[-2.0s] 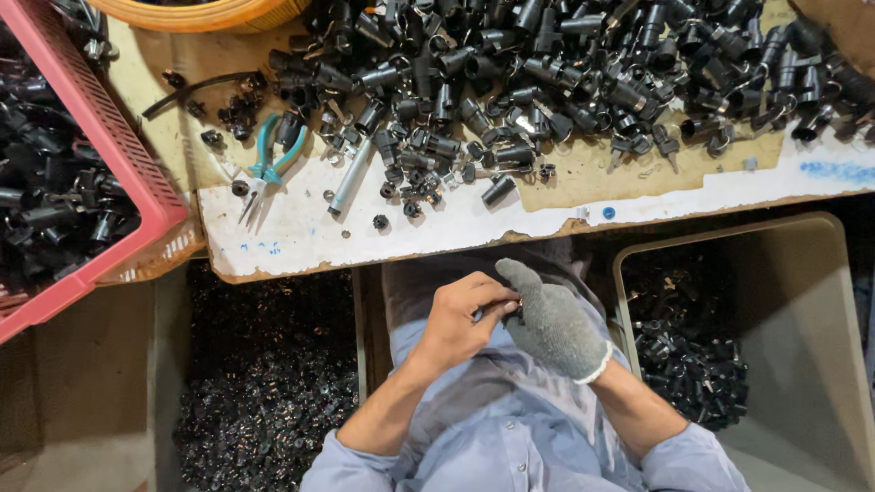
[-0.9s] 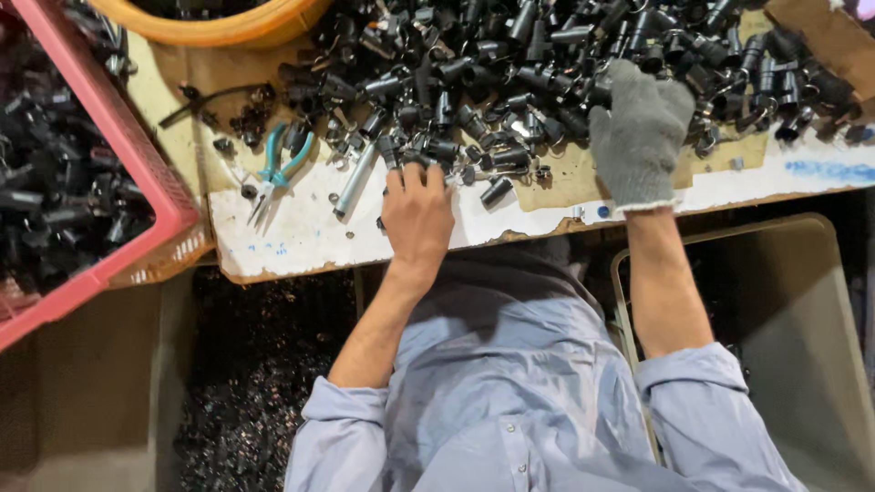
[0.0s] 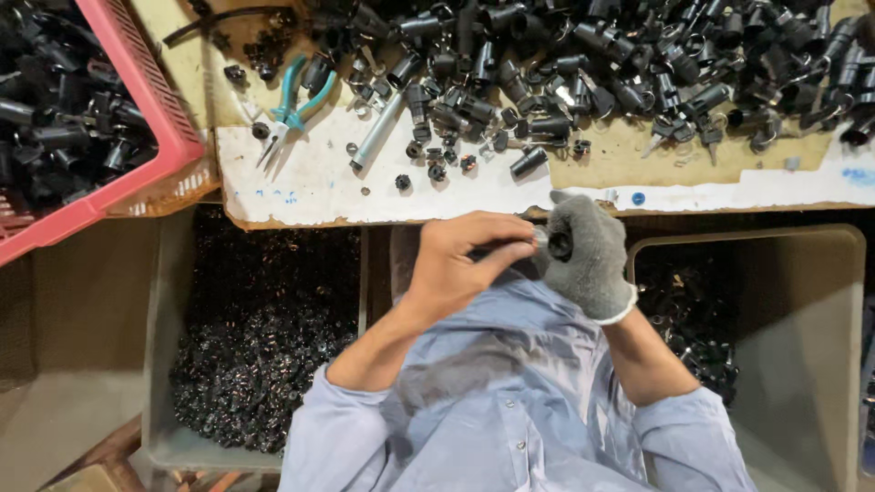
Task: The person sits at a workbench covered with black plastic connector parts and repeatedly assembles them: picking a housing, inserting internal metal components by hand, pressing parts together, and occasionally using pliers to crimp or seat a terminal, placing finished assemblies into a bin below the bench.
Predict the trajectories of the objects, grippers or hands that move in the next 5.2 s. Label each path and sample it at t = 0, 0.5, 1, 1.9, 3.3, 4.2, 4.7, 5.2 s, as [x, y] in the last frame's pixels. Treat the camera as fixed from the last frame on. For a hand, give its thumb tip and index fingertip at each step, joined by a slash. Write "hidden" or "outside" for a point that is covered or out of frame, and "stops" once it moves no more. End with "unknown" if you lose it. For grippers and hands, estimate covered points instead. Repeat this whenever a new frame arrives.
black cylindrical lock housing: [447, 119] [447, 119] [447, 119] hidden [572, 229] [567, 257] [568, 244] [572, 240]
black cylindrical lock housing: [559, 245] [546, 264] hidden hidden hidden hidden hidden hidden
small round contact insert: [539, 238] [549, 260] hidden hidden hidden hidden hidden hidden
small round contact insert: hidden hidden hidden [413, 213] [431, 193] hidden hidden hidden
left hand: [520, 253]/[522, 237] [542, 265]/[547, 250] [444, 193]/[437, 174] [425, 222]/[415, 200] [454, 206]/[451, 183] [553, 287]/[562, 285] [551, 275]/[554, 270] [549, 276]/[549, 261]
right hand: [531, 238]/[556, 218] [530, 265]/[548, 211] [640, 275]/[636, 268] [437, 127]/[433, 90] [535, 219]/[550, 224] [592, 262]/[566, 252] [581, 254]/[552, 246] [572, 265]/[547, 248]

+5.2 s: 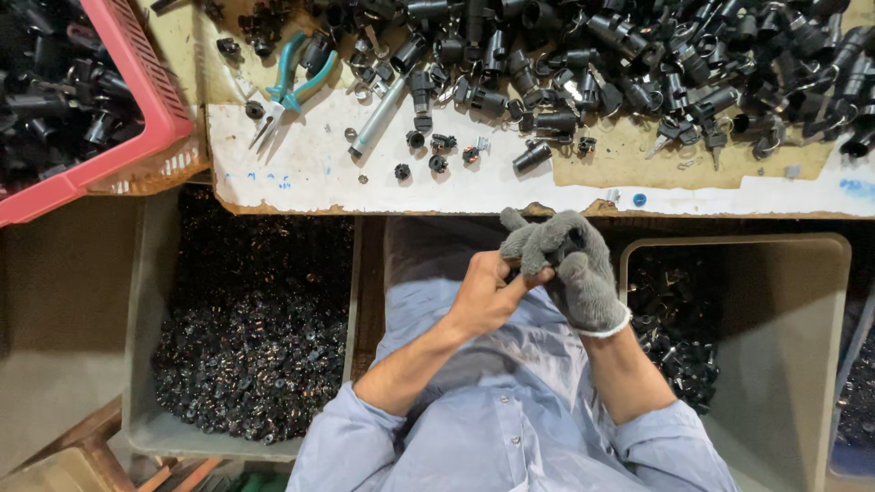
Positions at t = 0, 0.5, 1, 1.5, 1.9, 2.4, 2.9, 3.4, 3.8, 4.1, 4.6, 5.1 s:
black cylindrical lock housing: [573, 239] [567, 240] [619, 216] [567, 237] [534, 250] [569, 267] [631, 249] [622, 246] [600, 254] [595, 256] [590, 284] [579, 269]
pair of black-headed keys on a ring: hidden [540, 249] [578, 232] [579, 272] [510, 211] [531, 238] [555, 254] [571, 258] [569, 254] [546, 262] [546, 271] [545, 280]
left hand: [546, 273]/[546, 258] [543, 258]/[537, 241] [519, 190]/[514, 165] [571, 282]/[557, 271] [493, 201]/[514, 217] [519, 237]/[517, 205] [560, 261]/[537, 263] [579, 262]/[550, 273] [584, 260]/[556, 268] [561, 275]/[563, 276] [556, 297]/[559, 286] [561, 295]/[553, 276]
right hand: [574, 265]/[548, 246] [590, 248]/[559, 220] [654, 226]/[619, 196] [750, 226]/[690, 253] [520, 259]/[535, 238] [549, 265]/[556, 258] [680, 209]/[660, 206] [669, 194]/[648, 207] [640, 203]/[618, 210] [610, 230]/[591, 226] [574, 309]/[557, 279] [591, 288]/[561, 255]

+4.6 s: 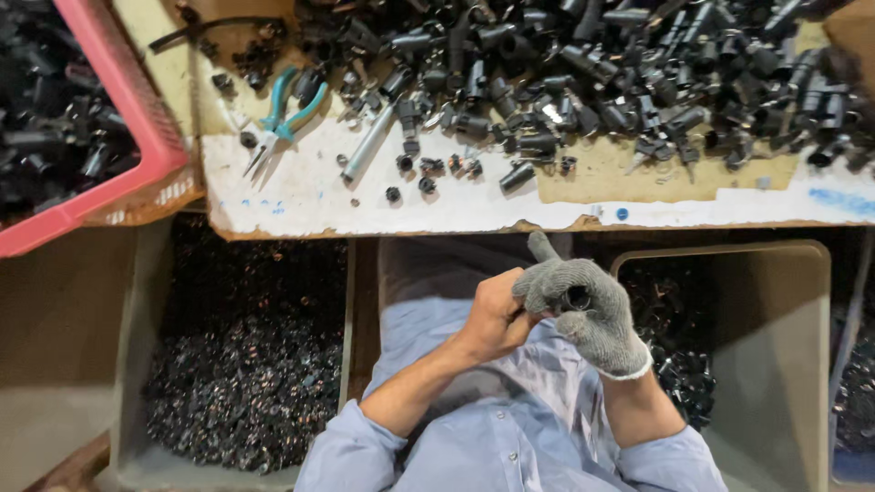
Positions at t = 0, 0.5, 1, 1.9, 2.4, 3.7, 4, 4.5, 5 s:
teal-handled pliers: [276, 128] [276, 128] [276, 128] [283, 103] [302, 170] [521, 287] [517, 291] [490, 287] [488, 307]
black cylindrical lock housing: [576, 297] [565, 282] [580, 270] [604, 249] [532, 259] [582, 282] [576, 283] [573, 293] [568, 299]
pair of black-headed keys on a ring: [535, 286] [535, 295] [532, 280] [377, 162] stops
small blue and silver lock cap: hidden hidden hidden [603, 242] [533, 253] [583, 278] [578, 277] [572, 286] [566, 294]
left hand: [546, 311]/[548, 300] [551, 309]/[542, 290] [538, 292]/[511, 288] [298, 118]/[280, 102] [300, 177]/[295, 166] [530, 305]/[513, 284] [527, 306]/[520, 292] [484, 314]/[487, 293] [481, 334]/[480, 315]
right hand: [561, 321]/[545, 293] [577, 300]/[548, 270] [638, 237]/[621, 255] [586, 257]/[607, 236] [523, 252]/[511, 258] [559, 273]/[554, 283] [553, 271]/[550, 279] [537, 318]/[556, 229] [538, 317]/[551, 248]

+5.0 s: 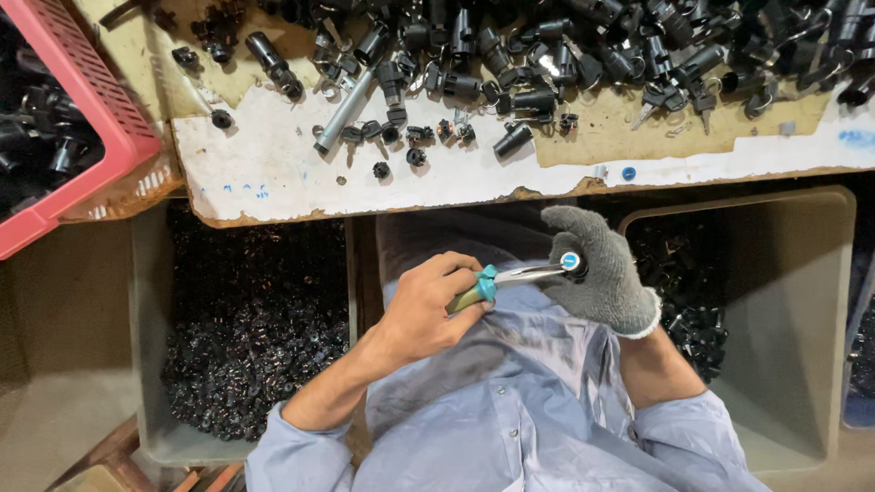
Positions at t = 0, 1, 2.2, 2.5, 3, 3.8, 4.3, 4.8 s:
teal-handled pliers: [487, 282] [502, 286] [507, 295] [497, 286] [497, 286] [501, 285] [493, 271] [491, 260]
black cylindrical lock housing: [573, 267] [579, 281] [585, 297] [574, 275] [573, 265] [571, 258] [558, 238] [563, 249]
small blue and silver lock cap: [570, 261] [574, 279] [586, 296] [570, 272] [568, 261] [565, 255] [552, 235] [558, 247]
left hand: [483, 308]/[480, 288] [480, 289]/[467, 283] [483, 296]/[487, 285] [488, 301]/[490, 274] [497, 299]/[495, 281] [525, 300]/[506, 288] [519, 287]/[499, 278] [497, 271]/[505, 227]
right hand: [542, 285]/[553, 213] [559, 296]/[540, 245] [564, 308]/[532, 266] [538, 263]/[554, 245] [531, 253]/[558, 260] [538, 226]/[558, 245] [522, 215]/[546, 229] [541, 259]/[555, 243]

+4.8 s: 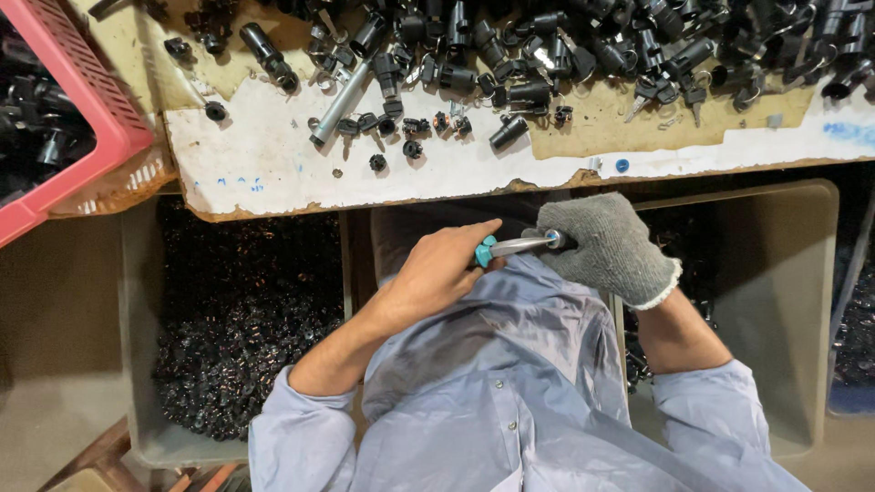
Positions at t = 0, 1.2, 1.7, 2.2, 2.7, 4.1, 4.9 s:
teal-handled pliers: [487, 251] [505, 257] [437, 169] [236, 113] [253, 127] stops
silver metal punch rod: [340, 104] [340, 104] [340, 104] [340, 104] [340, 104] [528, 228] [551, 201]
black cylindrical lock housing: [558, 241] [572, 237] [559, 147] [508, 250] [517, 242] [575, 178] [580, 171]
small blue and silver lock cap: [552, 238] [569, 232] [454, 97] [277, 64] [290, 72] stops
left hand: [492, 263]/[500, 219] [526, 277]/[519, 267] [468, 176]/[463, 191] [250, 138]/[220, 120] [323, 130]/[299, 111] [534, 258]/[517, 252] [547, 244]/[551, 190]
right hand: [536, 250]/[549, 234] [512, 212]/[531, 226] [513, 137]/[537, 157] [480, 251]/[494, 247] [496, 248]/[498, 213] [541, 161]/[565, 153] [552, 163]/[569, 156]

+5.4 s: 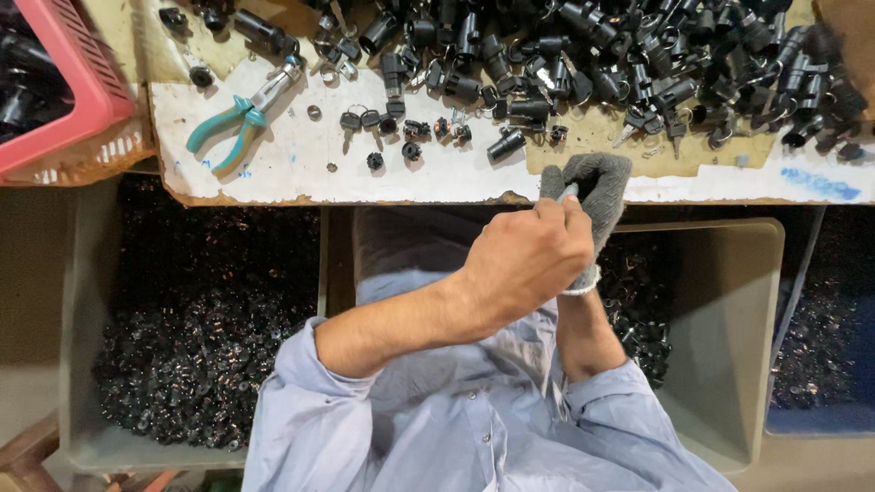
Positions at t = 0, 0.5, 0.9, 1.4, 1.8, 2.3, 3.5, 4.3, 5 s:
silver metal punch rod: [565, 201] [559, 190] [543, 187] [553, 179] [555, 178] [556, 178] [560, 176] [561, 171] [561, 166]
black cylindrical lock housing: [581, 186] [582, 159] [576, 159] [576, 157] [574, 158] [571, 161] stops
left hand: [562, 235]/[567, 200] [548, 224]/[557, 186] [530, 227]/[544, 181] [542, 220]/[553, 177] [544, 217]/[557, 173] [550, 209]/[557, 178] [552, 212]/[557, 180] [559, 146]/[564, 142] [551, 192]/[554, 177]
right hand: [540, 199]/[547, 194] [533, 168]/[555, 163] [544, 139]/[578, 139] [543, 170]/[531, 158] [544, 175]/[527, 163] [538, 174]/[524, 168] [535, 178]/[529, 161] [548, 149]/[577, 143] [525, 158]/[514, 160]

